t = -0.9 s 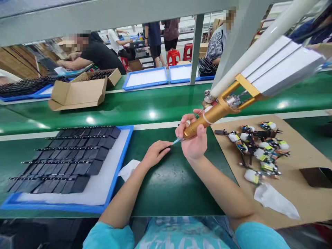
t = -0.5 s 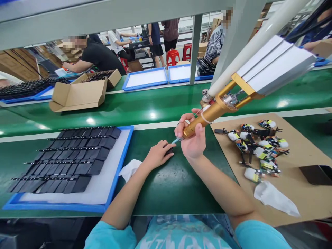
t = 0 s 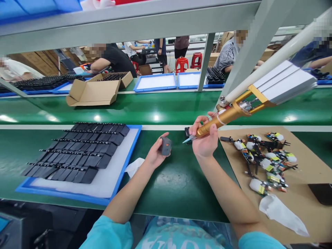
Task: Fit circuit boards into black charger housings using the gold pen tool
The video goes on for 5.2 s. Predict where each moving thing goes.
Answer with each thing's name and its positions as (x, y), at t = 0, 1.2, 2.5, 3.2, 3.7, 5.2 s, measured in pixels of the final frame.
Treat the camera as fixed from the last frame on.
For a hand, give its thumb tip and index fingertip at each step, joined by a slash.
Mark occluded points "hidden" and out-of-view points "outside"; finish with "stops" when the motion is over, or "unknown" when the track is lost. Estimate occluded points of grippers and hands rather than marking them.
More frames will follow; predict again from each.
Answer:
gold pen tool: (231, 114) (236, 112) (230, 116) (229, 114) (226, 119) (226, 120)
black charger housing: (166, 147) (146, 138) stops
black charger housing: (187, 132) (187, 132) (172, 149) (175, 147) (171, 148) (176, 149)
left hand: (163, 139)/(168, 134) (175, 142)/(168, 124) (178, 153)/(176, 139) (178, 152)/(175, 143) (175, 152)/(173, 142) (179, 154)/(178, 143)
right hand: (214, 125)/(209, 115) (216, 118)/(218, 117) (209, 121)/(210, 119) (206, 122)/(207, 116) (205, 127)/(202, 121) (219, 132)/(202, 121)

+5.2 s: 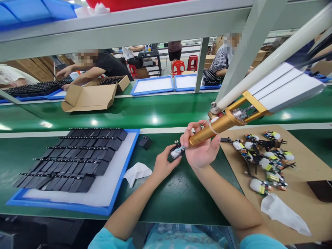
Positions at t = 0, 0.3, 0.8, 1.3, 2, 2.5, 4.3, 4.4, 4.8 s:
gold pen tool: (224, 122) (224, 119) (224, 118) (224, 117) (225, 117) (227, 116) (227, 111) stops
black charger housing: (175, 152) (169, 154) (172, 152) (171, 154) (173, 156) (162, 151) (144, 142) stops
black charger housing: hidden hidden hidden hidden hidden hidden hidden (193, 113) (174, 146)
left hand: (179, 157)/(177, 146) (173, 157)/(173, 148) (174, 153)/(178, 144) (175, 154)/(178, 147) (177, 159)/(179, 149) (160, 143)/(167, 135) unknown
right hand: (218, 134)/(200, 124) (220, 128)/(204, 120) (220, 128)/(205, 119) (219, 127)/(205, 119) (219, 127)/(206, 118) (221, 126)/(207, 117) (221, 119)/(216, 118) (221, 119)/(216, 117) (217, 120)/(214, 117)

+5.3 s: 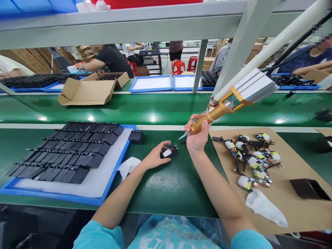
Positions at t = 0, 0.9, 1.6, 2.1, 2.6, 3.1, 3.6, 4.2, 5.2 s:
gold pen tool: (216, 113) (216, 114) (214, 117) (214, 117) (214, 118) (212, 123) (212, 120) (213, 117) (215, 116)
left hand: (170, 159)/(172, 142) (171, 161)/(172, 148) (168, 153)/(165, 145) (167, 153)/(164, 145) (169, 154)/(167, 145) (174, 157)/(170, 147) (168, 153)/(164, 146) (170, 150)/(171, 141) (170, 151)/(170, 146)
right hand: (205, 120)/(202, 116) (202, 122)/(200, 116) (197, 126)/(192, 118) (198, 127)/(192, 126) (202, 129)/(191, 119) (198, 135)/(186, 132) (200, 131)/(191, 120) (200, 127)/(195, 117) (199, 126)/(195, 117)

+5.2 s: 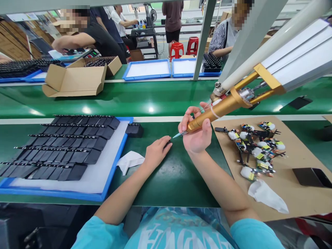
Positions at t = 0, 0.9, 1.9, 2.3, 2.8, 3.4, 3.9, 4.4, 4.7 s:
gold pen tool: (226, 106) (226, 105) (227, 104) (225, 106) (218, 111) (212, 113) (214, 112) (223, 108) (223, 106)
black charger housing: (131, 130) (131, 130) (129, 143) (128, 144) (120, 158) (75, 176) (66, 180) (72, 173) (72, 173)
black charger housing: (137, 131) (137, 131) (143, 142) (142, 143) (129, 152) (85, 176) (78, 180) (80, 174) (80, 174)
black charger housing: (167, 144) (138, 129) (143, 146) (139, 145) (106, 161) (90, 176) (90, 178) (90, 176) (94, 168)
left hand: (171, 144)/(171, 138) (150, 130)/(148, 121) (117, 138)/(146, 122) (119, 135)/(147, 123) (125, 150)/(137, 130) (105, 171)/(87, 160) (100, 179)/(81, 167) (103, 175)/(88, 167) (106, 164)/(91, 154)

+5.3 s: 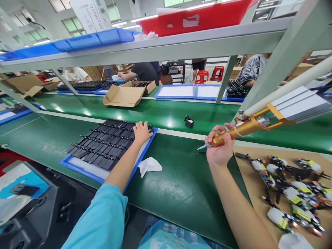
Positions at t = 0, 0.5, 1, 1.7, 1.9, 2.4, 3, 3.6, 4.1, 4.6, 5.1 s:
black charger housing: (189, 122) (186, 120) (193, 137) (189, 150) (189, 149) (189, 148) (188, 148) (192, 154) (186, 151) (188, 149) (189, 152)
left hand: (151, 133)/(147, 123) (187, 126)/(176, 114) (186, 146)/(183, 131) (192, 161)/(190, 145) (191, 159)/(189, 145) (191, 156)/(188, 148) (190, 156)/(187, 148) (196, 161)/(194, 152) (188, 158)/(185, 152) (189, 151)/(192, 147) (190, 154)/(191, 149)
right hand: (227, 133)/(225, 126) (225, 132)/(226, 125) (224, 133)/(224, 128) (224, 133)/(224, 126) (223, 133)/(224, 127) (224, 134)/(222, 129) (228, 136)/(221, 130) (226, 141)/(216, 137) (238, 139)/(222, 128) stops

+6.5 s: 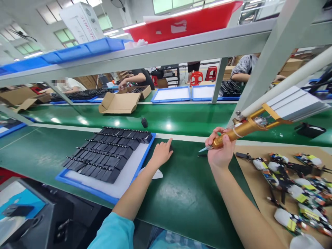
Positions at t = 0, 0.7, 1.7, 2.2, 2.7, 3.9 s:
gold pen tool: (245, 128) (243, 129) (240, 130) (244, 128) (243, 129) (241, 133)
black charger housing: (144, 122) (139, 122) (186, 161) (189, 167) (191, 171) (183, 158)
left hand: (172, 151)/(171, 139) (142, 121)/(139, 117) (191, 164)/(193, 156) (192, 171)/(194, 162) (188, 164)/(191, 161) (186, 163)/(185, 152)
right hand: (224, 135)/(224, 133) (225, 134)/(224, 132) (222, 135)/(221, 133) (222, 134)/(222, 131) (222, 134)/(221, 132) (218, 139)/(216, 134)

